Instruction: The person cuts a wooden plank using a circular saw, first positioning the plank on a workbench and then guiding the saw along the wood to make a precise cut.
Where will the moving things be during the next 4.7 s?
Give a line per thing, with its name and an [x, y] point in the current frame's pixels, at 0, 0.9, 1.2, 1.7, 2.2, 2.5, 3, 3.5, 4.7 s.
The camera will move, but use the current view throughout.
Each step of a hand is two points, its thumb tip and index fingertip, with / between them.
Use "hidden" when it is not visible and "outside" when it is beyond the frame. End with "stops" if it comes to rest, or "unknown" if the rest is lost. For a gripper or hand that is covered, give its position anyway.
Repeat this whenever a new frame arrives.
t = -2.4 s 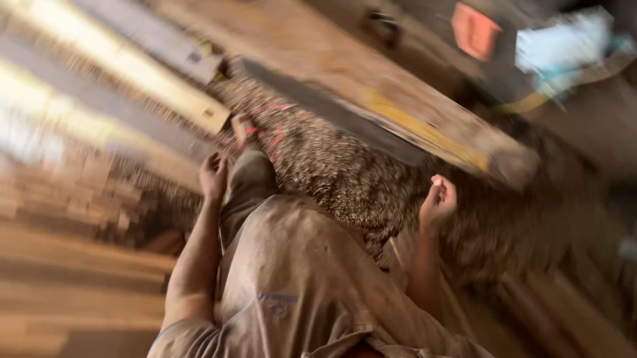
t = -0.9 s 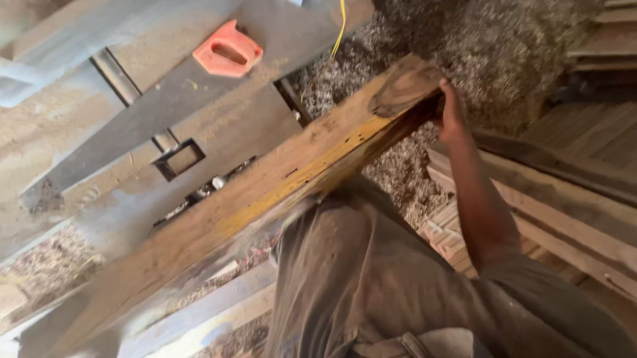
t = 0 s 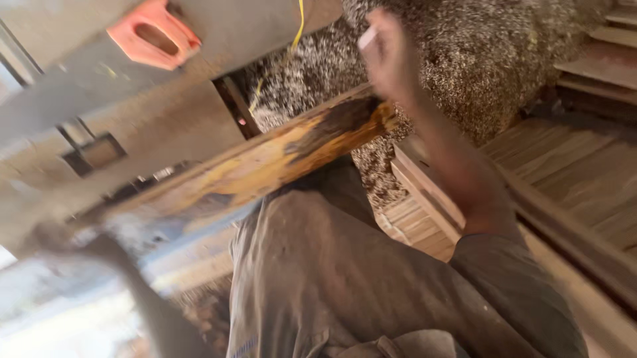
long yellow and dark-grained wooden plank: [129, 227] [135, 222] [125, 222] [131, 224] [132, 224] [123, 228] [134, 206] [161, 187] [187, 163]
blue and silver circular saw: outside outside outside outside outside outside [468, 30] [455, 232] [408, 226]
left hand: [123, 210]/[84, 213] [154, 181]/[138, 175] [148, 183]/[133, 174] [159, 177]/[143, 176] [166, 175]/[147, 179] [164, 176]/[152, 179] [161, 178]/[154, 176] [336, 145]/[304, 90] [340, 123]/[300, 70]
right hand: [369, 36]/[370, 22] [315, 127]/[310, 88] [281, 187]/[257, 150] outside outside outside outside [483, 164]/[487, 146] [440, 150]/[443, 131]

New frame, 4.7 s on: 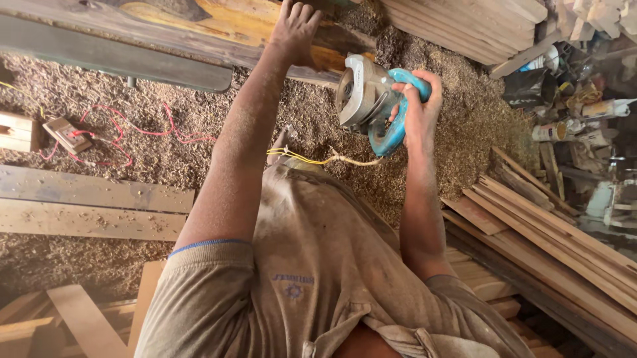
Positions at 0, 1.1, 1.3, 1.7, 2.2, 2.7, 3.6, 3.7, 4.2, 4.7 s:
long yellow and dark-grained wooden plank: [149, 20] [158, 25] [158, 26] [159, 27] [158, 28] [142, 19] [135, 10] [136, 5] [133, 10] [143, 11]
blue and silver circular saw: [378, 101] [378, 102] [379, 102] [377, 101] [376, 103] [378, 102] [412, 134] [412, 133] [374, 112] [375, 102]
left hand: [321, 76]/[317, 10] [320, 77]/[318, 9] [320, 77]/[319, 10] [320, 75]/[319, 10] [320, 74]/[319, 8] [318, 78]/[315, 10] [327, 39]/outside [324, 28]/[307, 15] [324, 17]/[312, 18] [327, 16]/[313, 22]
right hand: [409, 88]/[417, 73] [410, 84]/[418, 70] [410, 84]/[418, 70] [411, 84]/[418, 70] [406, 86]/[414, 73] [406, 86]/[415, 71] [440, 120]/[447, 110] [440, 120]/[447, 107] [402, 95]/[410, 83] [405, 90]/[412, 79]

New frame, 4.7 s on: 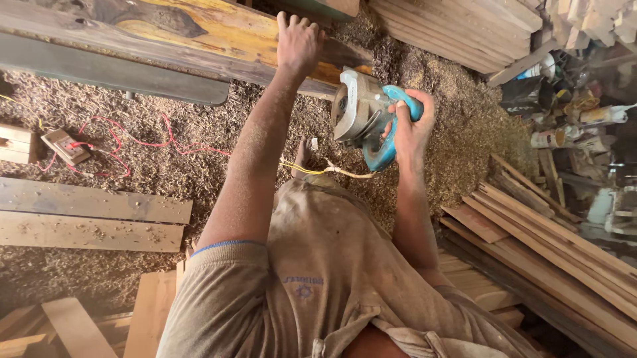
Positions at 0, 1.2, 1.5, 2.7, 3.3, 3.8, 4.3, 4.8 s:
long yellow and dark-grained wooden plank: [139, 25] [198, 42] [205, 43] [231, 51] [239, 49] [236, 47] stops
blue and silver circular saw: [371, 114] [369, 113] [370, 111] [370, 110] [369, 109] [369, 105] [369, 100] [369, 98]
right hand: [400, 102]/[408, 91] [400, 105]/[409, 93] [402, 101]/[410, 89] [403, 100]/[412, 87] [403, 104]/[410, 91] [403, 98]/[412, 86] [403, 94]/[412, 82] [404, 91]/[412, 79]

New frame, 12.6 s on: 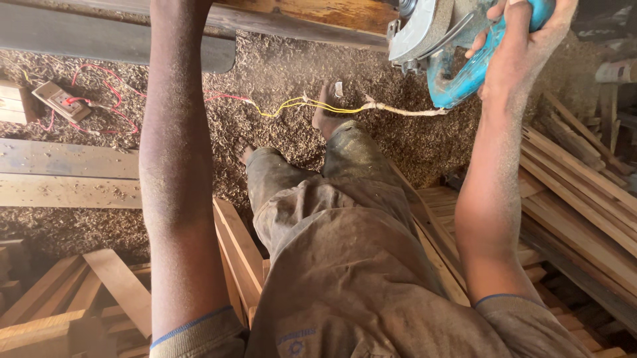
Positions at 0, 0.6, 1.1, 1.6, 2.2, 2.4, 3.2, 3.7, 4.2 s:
long yellow and dark-grained wooden plank: hidden hidden outside outside outside outside [253, 18] [213, 6] outside
blue and silver circular saw: [458, 35] [469, 6] outside [537, 6] outside outside outside outside outside
right hand: [517, 1]/outside outside outside outside outside outside outside outside [377, 45]/outside

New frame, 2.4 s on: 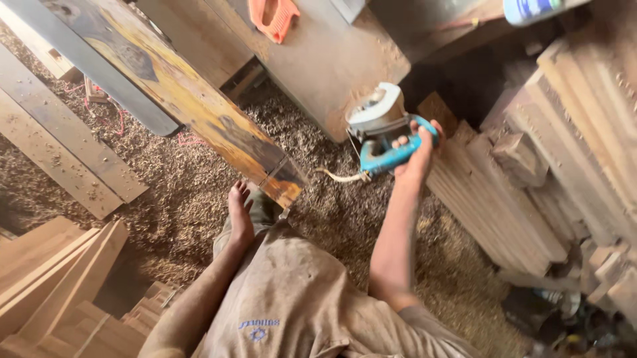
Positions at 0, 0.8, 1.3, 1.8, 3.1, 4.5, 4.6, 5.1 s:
long yellow and dark-grained wooden plank: [134, 60] [221, 129] [200, 108] [151, 79] [144, 32] [209, 96] stops
blue and silver circular saw: [384, 127] [349, 63] [356, 69] [356, 69] [356, 69] [355, 74] [354, 75] [354, 81]
left hand: [234, 190]/[238, 180] [253, 203]/[257, 197] [242, 183]/[260, 167] [234, 186]/[250, 158] [266, 174]/[263, 171] [271, 234]/[273, 233] [279, 246]/[280, 248] [295, 263]/[290, 265]
right hand: [424, 130]/[436, 124] [393, 61]/[388, 58] [398, 103]/[389, 107] [255, 190]/[272, 140] [311, 157]/[299, 148] [388, 64]/[373, 64] [384, 62]/[371, 59] [381, 60]/[367, 63]

